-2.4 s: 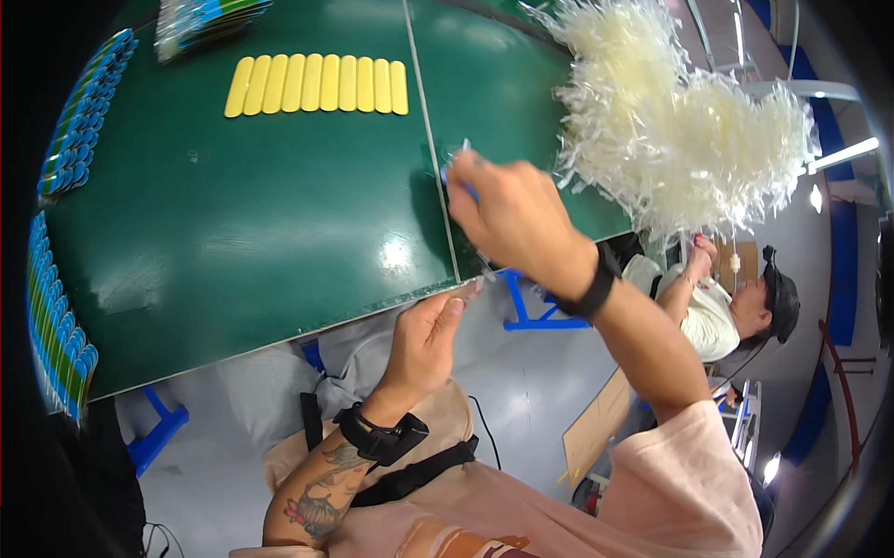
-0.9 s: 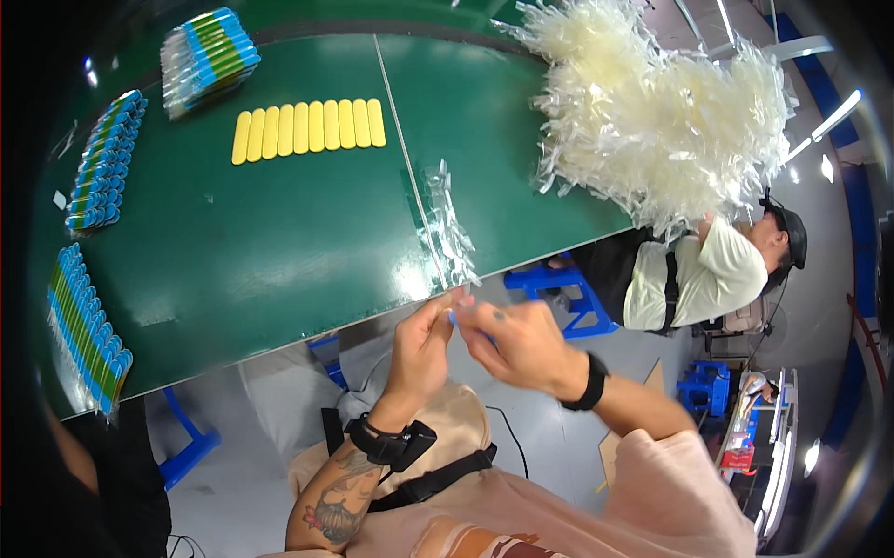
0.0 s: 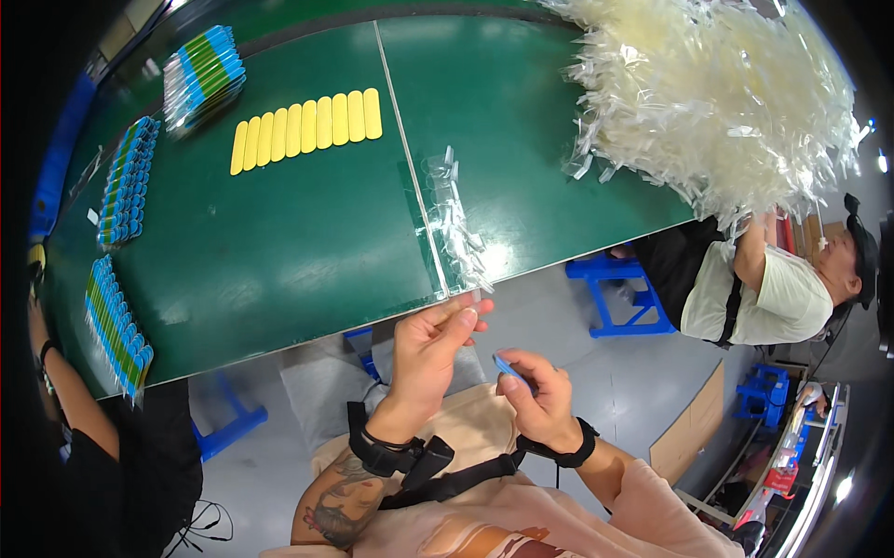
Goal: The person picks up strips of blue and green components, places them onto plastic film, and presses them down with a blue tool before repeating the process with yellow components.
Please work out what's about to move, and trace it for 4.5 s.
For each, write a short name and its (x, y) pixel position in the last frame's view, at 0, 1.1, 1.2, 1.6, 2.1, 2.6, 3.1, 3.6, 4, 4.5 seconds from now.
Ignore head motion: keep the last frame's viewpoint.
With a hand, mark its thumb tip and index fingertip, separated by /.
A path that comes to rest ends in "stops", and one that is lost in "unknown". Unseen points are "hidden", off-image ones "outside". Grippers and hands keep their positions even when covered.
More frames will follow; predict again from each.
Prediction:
small blue tool: (507, 370) (481, 389) (482, 394) (476, 366) (476, 340) (463, 314) (454, 312) (446, 320) (440, 326) (433, 332)
left hand: (464, 311)/(476, 293) (440, 325)/(475, 289) (435, 325)/(472, 287) (438, 342)/(441, 316) (451, 316)/(449, 308) (438, 310)/(438, 299) (428, 305)/(425, 295) (400, 332)/(402, 328) (403, 344)/(406, 342) (393, 367)/(395, 364)
right hand: (500, 379)/(497, 354) (465, 392)/(463, 379) (465, 395)/(463, 382) (469, 370)/(463, 361) (482, 339)/(468, 344) (449, 313)/(456, 310) (439, 314)/(445, 315) (444, 304)/(443, 311) (439, 314)/(435, 323) (437, 326)/(436, 340)

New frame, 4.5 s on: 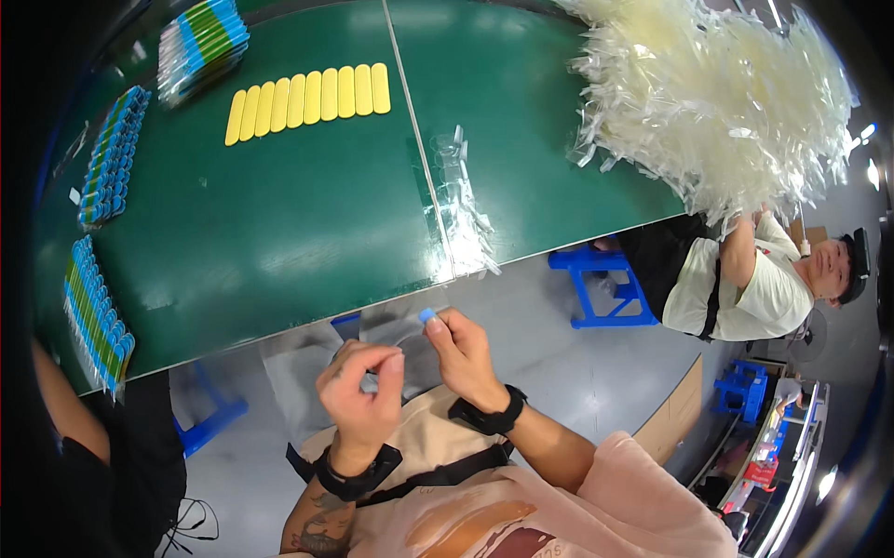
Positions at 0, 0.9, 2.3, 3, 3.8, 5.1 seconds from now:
small blue tool: (429, 318) (499, 200) (419, 231) (408, 196) (370, 218) (440, 253)
left hand: (392, 353)/(395, 350) (455, 278)/(457, 272) (388, 333)/(385, 310) (329, 280)/(323, 273) (290, 313)/(284, 303) (259, 313)/(253, 304)
right hand: (433, 312)/(431, 327) (494, 202)/(497, 204) (465, 249)/(478, 241) (447, 203)/(458, 193) (404, 217)/(416, 207) (464, 262)/(471, 245)

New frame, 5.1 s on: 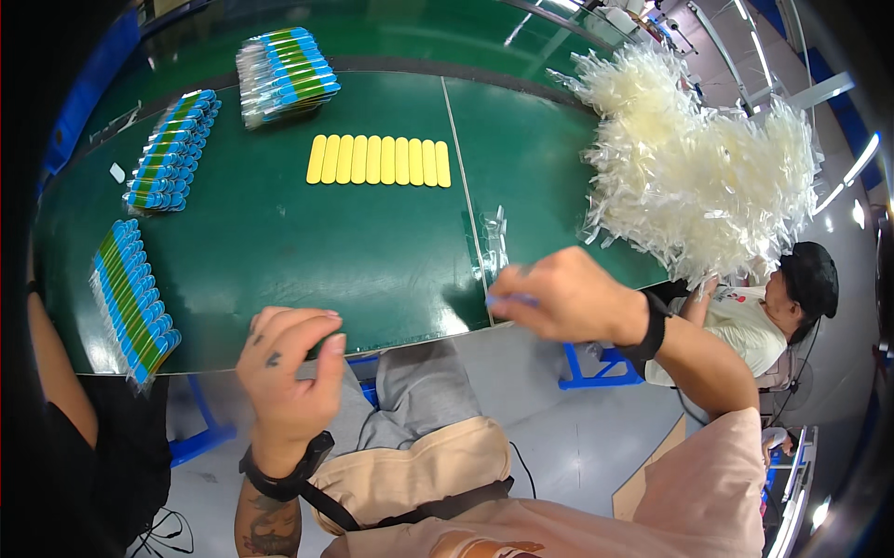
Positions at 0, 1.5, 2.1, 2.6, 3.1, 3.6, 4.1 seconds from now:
small blue tool: (508, 300) hidden hidden hidden hidden (557, 214) (557, 214)
strip of blue-green files with yellow backs: (137, 300) (137, 300) (137, 300) (130, 293) (128, 171) (363, 401) (454, 413)
clear plastic sleeve strip: hidden hidden (98, 335) (102, 332) (79, 153) (358, 339) (456, 411)
left hand: (330, 334)/(331, 325) (464, 353)/(458, 331) (203, 401)/(180, 390) (214, 387)/(180, 367) (231, 362)/(142, 336) (287, 423)/(267, 413) (384, 425)/(396, 407)
right hand: (504, 312)/(508, 299) (418, 189)/(416, 138) (173, 337)/(135, 327) (158, 345)/(150, 336) (102, 163)/(118, 89) (444, 414)/(401, 395) (543, 380)/(533, 370)

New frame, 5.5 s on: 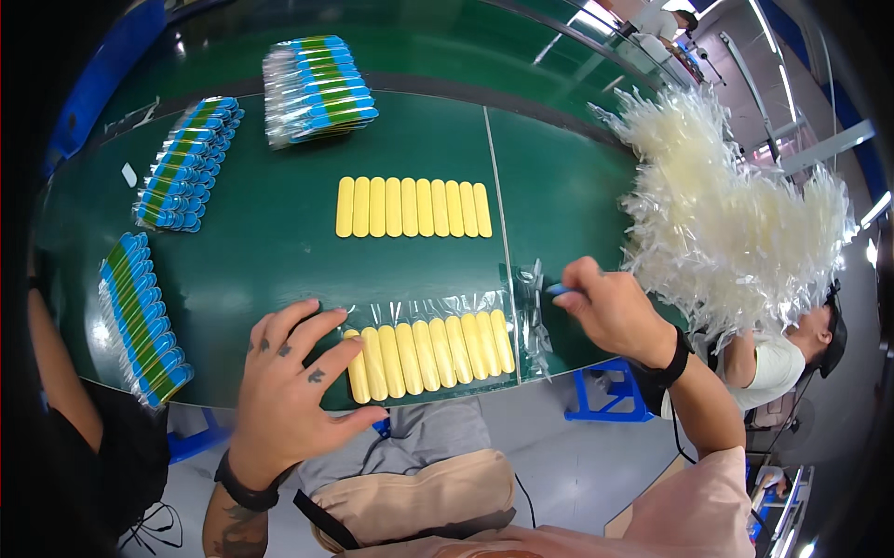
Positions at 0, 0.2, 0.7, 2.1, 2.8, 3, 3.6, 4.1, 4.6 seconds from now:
small blue tool: (562, 289) (484, 304) hidden hidden hidden hidden hidden (581, 294) (581, 294)
strip of blue-green files with yellow backs: (430, 354) (426, 356) (427, 356) (413, 304) (416, 299) (419, 296) (415, 304) (434, 401) (448, 369)
left hand: (362, 411)/(349, 348) (359, 406)/(338, 356) (358, 409)/(326, 369) (334, 279)/(343, 299) (340, 280)/(350, 297) (338, 275)/(344, 300) (359, 349)/(364, 288) (359, 424)/(371, 419) (365, 378)/(366, 342)
right hand: (559, 296)/(572, 284) (493, 314)/(504, 297) (429, 320)/(427, 304) (390, 317)/(415, 300) (426, 302)/(466, 289) (417, 296)/(463, 288) (475, 321)/(447, 273) (510, 420)/(503, 398) (532, 357)/(528, 323)

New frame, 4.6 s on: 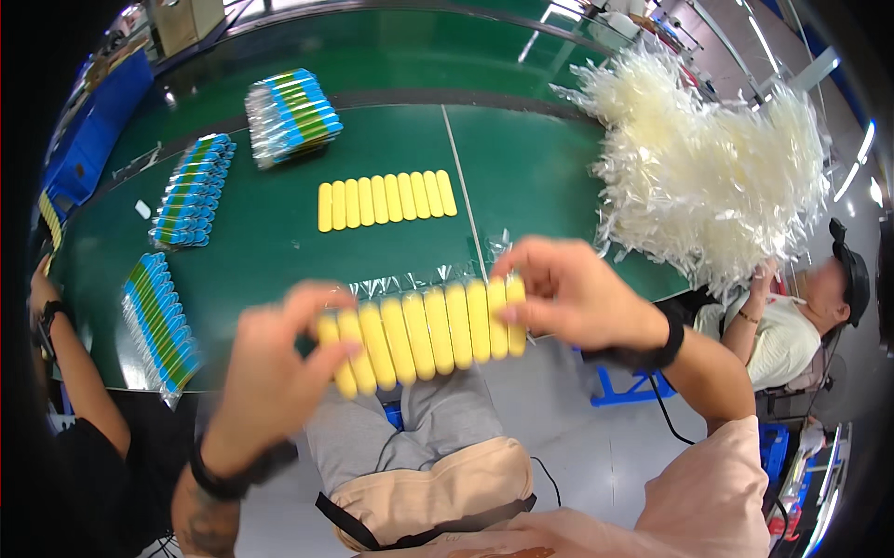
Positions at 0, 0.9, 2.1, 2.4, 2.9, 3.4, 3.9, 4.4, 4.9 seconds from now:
strip of blue-green files with yellow backs: (423, 332) (377, 198) stops
clear plastic sleeve strip: (412, 285) (412, 285) (385, 282) (384, 273) (356, 278) (515, 217) (405, 414) (401, 501) (319, 415)
left hand: (348, 345)/(346, 311) (327, 260)/(326, 197) (345, 285)/(344, 283) (342, 270)/(342, 270) (300, 247)/(310, 243) (343, 358)/(353, 352) (360, 495)/(382, 469) (345, 527)/(344, 517) (260, 425)/(253, 412)
right hand: (501, 312)/(494, 281) (420, 267)/(412, 199) (406, 286)/(410, 275) (402, 276)/(411, 269) (364, 274)/(365, 268) (513, 190)/(503, 210) (386, 492)/(382, 484) (437, 475)/(404, 424) (357, 406)/(365, 411)

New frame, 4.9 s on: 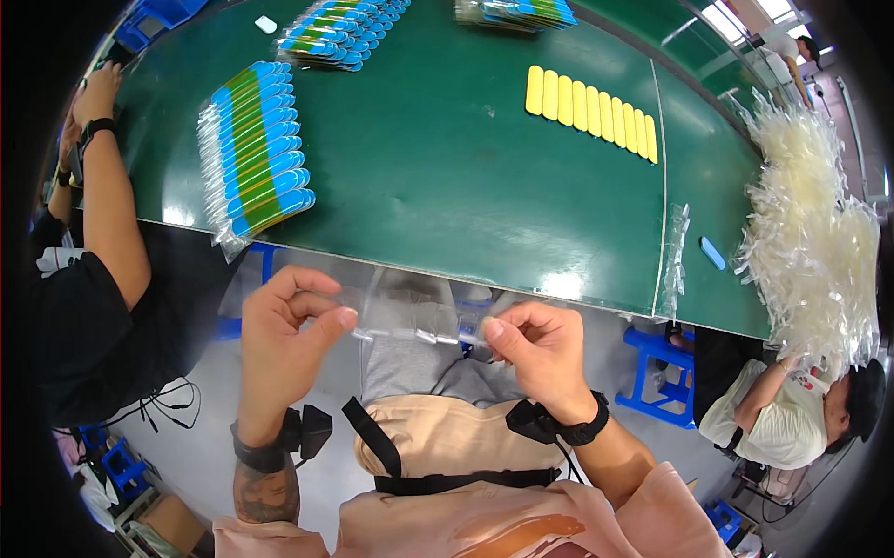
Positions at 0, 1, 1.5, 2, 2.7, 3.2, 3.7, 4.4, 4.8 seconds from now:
small blue tool: (712, 252) (712, 252) (712, 252) (712, 252) (712, 252) (712, 252) (712, 252) (710, 264) (542, 288)
clear plastic sleeve strip: (415, 315) (414, 301) (414, 298) (415, 299) (403, 298) (420, 301) (398, 299) stops
left hand: (345, 309)/(340, 290) (326, 257)/(332, 260) (328, 247)/(334, 269) (329, 244)/(331, 275) (318, 239)/(308, 268) (322, 263)/(346, 288) (362, 303)/(384, 298) (479, 310)/(494, 317) (484, 317)/(494, 317)
right hand: (483, 323)/(486, 331) (490, 282)/(478, 318) (491, 278)/(477, 318) (492, 276)/(479, 320) (487, 279)/(477, 313) (493, 283)/(485, 322) (478, 302)/(473, 329) (715, 269)/(724, 264) (572, 298)/(560, 276)

